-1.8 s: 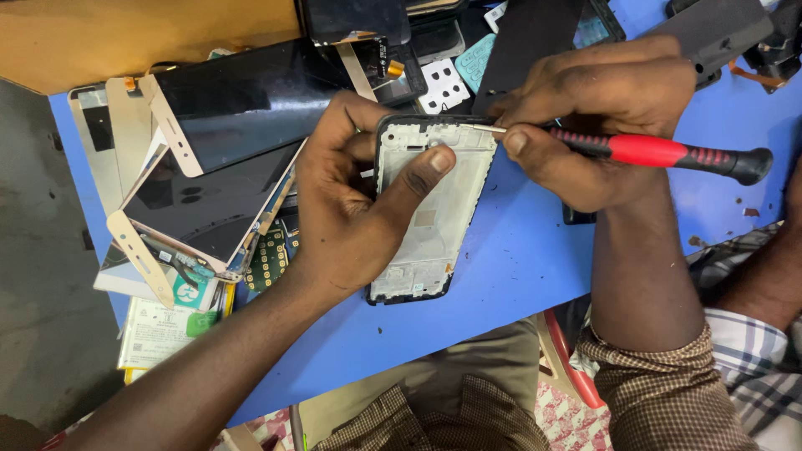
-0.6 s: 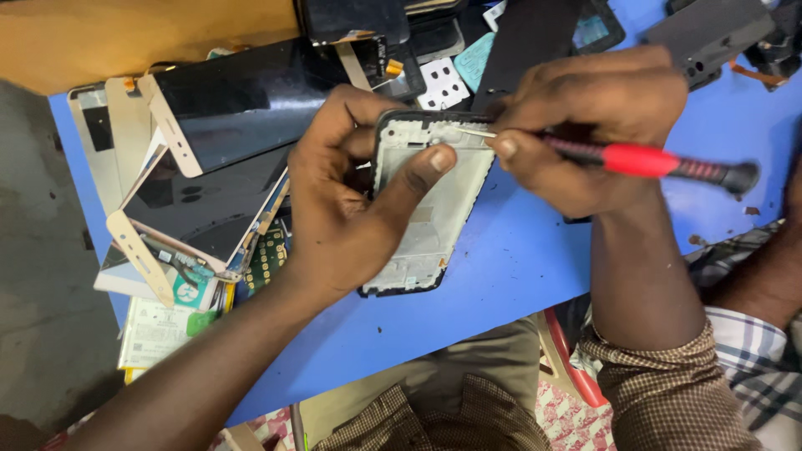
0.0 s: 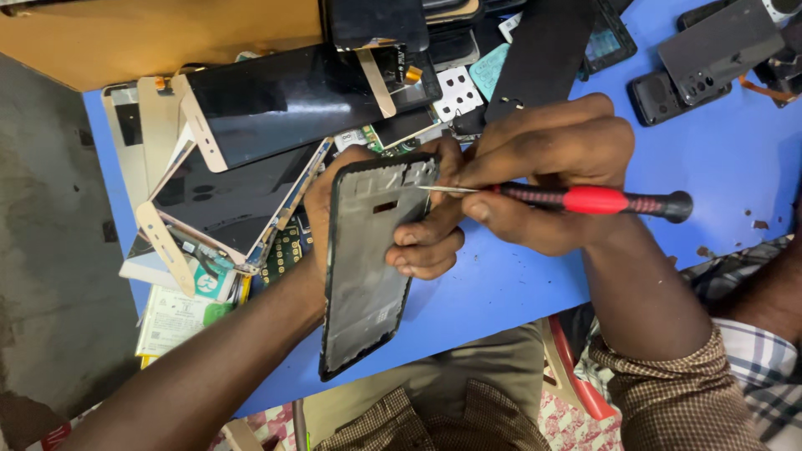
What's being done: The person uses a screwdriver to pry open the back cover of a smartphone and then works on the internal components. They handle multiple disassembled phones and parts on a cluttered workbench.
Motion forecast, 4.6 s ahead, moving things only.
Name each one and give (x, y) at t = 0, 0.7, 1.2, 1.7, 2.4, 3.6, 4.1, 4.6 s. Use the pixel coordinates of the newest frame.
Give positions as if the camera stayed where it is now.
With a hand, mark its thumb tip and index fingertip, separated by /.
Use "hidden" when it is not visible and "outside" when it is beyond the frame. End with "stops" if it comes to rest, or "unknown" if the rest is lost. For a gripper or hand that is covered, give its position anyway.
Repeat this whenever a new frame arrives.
black-edged silver phone frame: (370, 261) (372, 266) (371, 267) (387, 262) (488, 264) (458, 186) (444, 180) (438, 180)
red and black screwdriver: (576, 199) (575, 205) (570, 203) (551, 220) (592, 117) (655, 63) (600, 103) (596, 116)
left hand: (362, 152)/(430, 196) (385, 170)/(426, 225) (388, 168)/(421, 224) (401, 152)/(430, 194) (462, 171)/(481, 151) (460, 150)/(453, 116) (440, 126)/(439, 97) (436, 128)/(434, 105)
right hand: (474, 197)/(469, 173) (465, 189)/(468, 176) (457, 188)/(463, 174) (450, 187)/(465, 174) (526, 150)/(510, 138) (639, 79)/(619, 37) (540, 99)/(539, 73) (518, 107)/(528, 83)

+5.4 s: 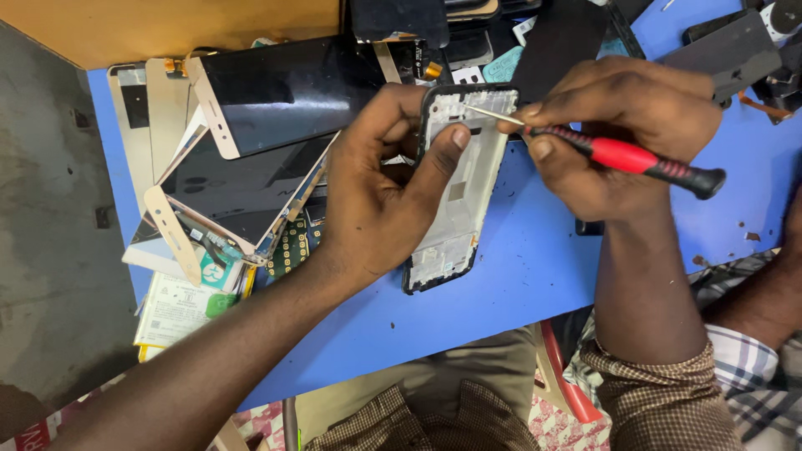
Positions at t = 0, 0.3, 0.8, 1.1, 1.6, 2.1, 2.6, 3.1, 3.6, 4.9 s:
black-edged silver phone frame: (459, 188) (455, 187) (455, 201) (449, 203) (453, 214) (446, 221) (472, 191) (535, 173) (514, 165) (367, 228)
red and black screwdriver: (604, 149) (605, 145) (601, 150) (587, 149) (615, 152) (609, 145) (661, 115) (664, 66) (602, 102) (518, 100)
left hand: (462, 132)/(455, 117) (460, 130)/(452, 120) (465, 139)/(459, 113) (455, 138)/(448, 112) (468, 149)/(459, 126) (465, 157)/(459, 139) (490, 201)/(480, 117) (539, 281)/(555, 178) (523, 211)/(511, 130) (394, 93)/(422, 169)
right hand: (527, 123)/(541, 107) (529, 115)/(543, 103) (529, 131)/(545, 119) (507, 133)/(522, 122) (508, 141)/(528, 139) (526, 127)/(510, 134) (605, 91)/(550, 112) (715, 56)/(630, 106) (690, 40)/(604, 115) (510, 127)/(492, 81)

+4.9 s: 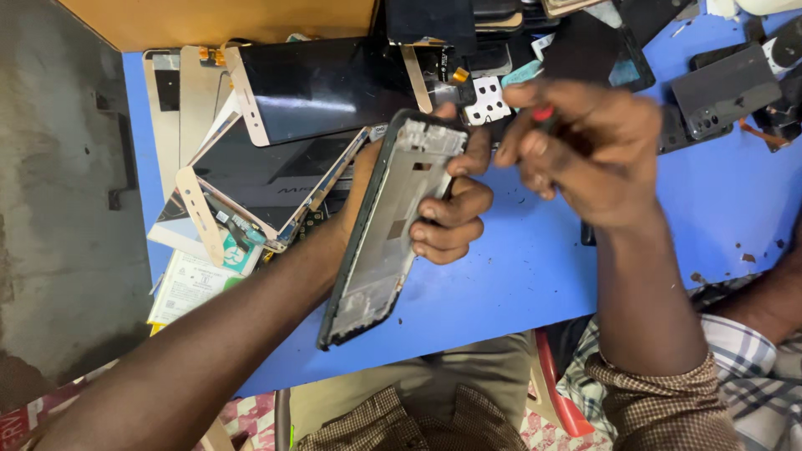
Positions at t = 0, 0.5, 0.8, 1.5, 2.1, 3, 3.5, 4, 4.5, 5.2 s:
red and black screwdriver: (544, 115) (544, 129) (543, 138) (543, 158) (547, 160) (529, 168) (516, 174) (505, 180) hidden hidden
left hand: (426, 100)/(448, 175) (424, 100)/(426, 189) (429, 106)/(428, 194) (435, 107)/(431, 195) (438, 112)/(435, 189) (404, 104)/(434, 172) (391, 101)/(426, 177) (371, 89)/(410, 165) (425, 105)/(438, 181) (426, 99)/(431, 185)
right hand: (535, 140)/(520, 95) (498, 150)/(459, 145) (480, 159)/(461, 142) (502, 162)/(463, 164) (500, 158)/(467, 166) (495, 169)/(454, 161) (471, 170)/(433, 157) (473, 176)/(430, 167) (487, 192)/(461, 184) (489, 190)/(457, 182)

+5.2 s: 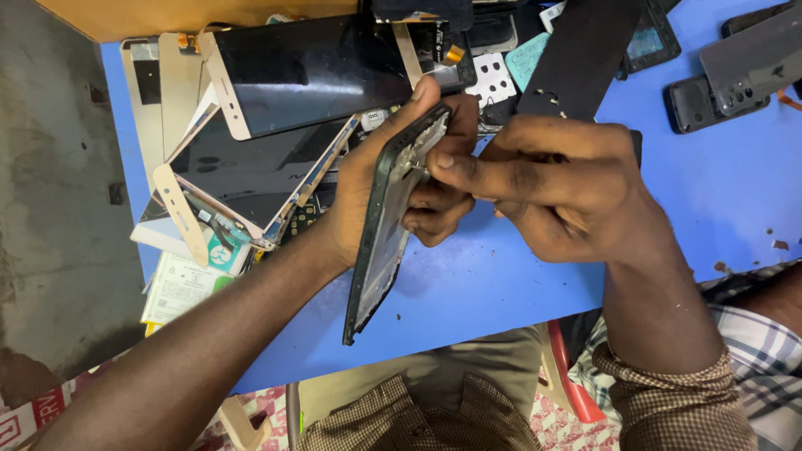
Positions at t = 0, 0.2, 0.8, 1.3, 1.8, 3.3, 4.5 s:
right hand: (489, 174)/(450, 167) (493, 179)/(459, 166) (481, 177)/(452, 166) (476, 177)/(452, 164) (486, 177)/(461, 169) (477, 168)/(444, 165) (492, 171)/(434, 155)

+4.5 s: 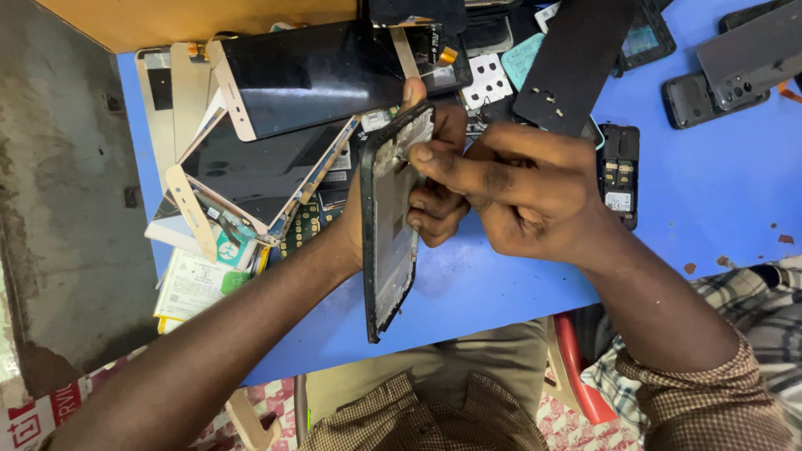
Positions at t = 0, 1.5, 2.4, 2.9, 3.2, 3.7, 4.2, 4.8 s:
black-edged silver phone frame: (392, 220) (384, 216) (414, 195) (450, 174) (452, 169) (428, 214) (418, 214) (411, 215)
red and black screwdriver: hidden (505, 172) (510, 169) hidden hidden hidden (541, 167) (539, 177)
left hand: (400, 84)/(422, 163) (404, 73)/(437, 164) (398, 46)/(447, 114) (447, 73)/(413, 102) (463, 86)/(422, 79) (453, 103)/(488, 113) (412, 77)/(495, 134) (425, 111)/(475, 161)
right hand: (489, 173)/(430, 157) (457, 162)/(442, 132) (469, 153)/(465, 126) (513, 117)/(509, 100) (518, 118)/(511, 97) (500, 144)/(493, 115) (486, 155)/(492, 131) (475, 149)/(478, 133)

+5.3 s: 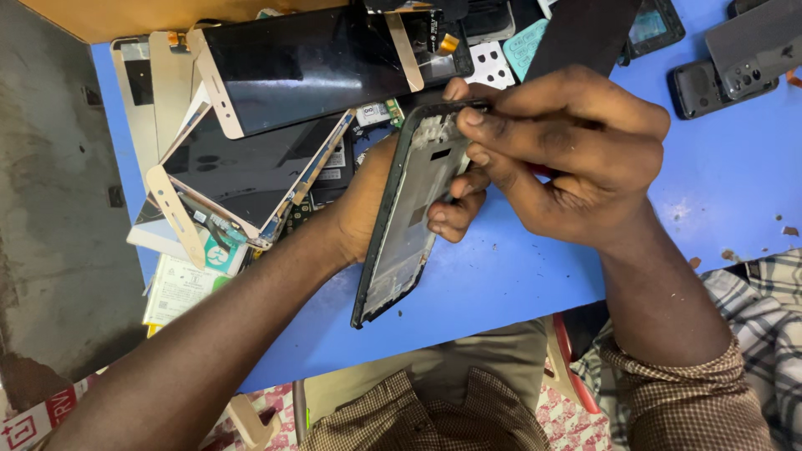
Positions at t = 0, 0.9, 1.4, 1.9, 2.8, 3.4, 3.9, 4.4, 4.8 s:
black-edged silver phone frame: (411, 213) (410, 212) (410, 212) (414, 216) (415, 222) (415, 221) (401, 216) (410, 237) (411, 221)
red and black screwdriver: (541, 169) (543, 163) (548, 163) hidden hidden hidden (535, 103) (626, 141) (735, 97)
left hand: (424, 112)/(466, 172) (426, 93)/(472, 170) (420, 87)/(473, 168) (433, 111)/(464, 183) (431, 126)/(440, 182) (411, 119)/(434, 178) (413, 84)/(469, 178) (361, 71)/(485, 226) (390, 67)/(461, 178)
right hand: (470, 136)/(477, 123) (474, 135)/(493, 125) (473, 133)/(491, 124) (477, 133)/(493, 135) (501, 150)/(493, 130) (485, 143)/(489, 142) (532, 127)/(548, 99) (665, 69)/(631, 34) (678, 88)/(605, 58)

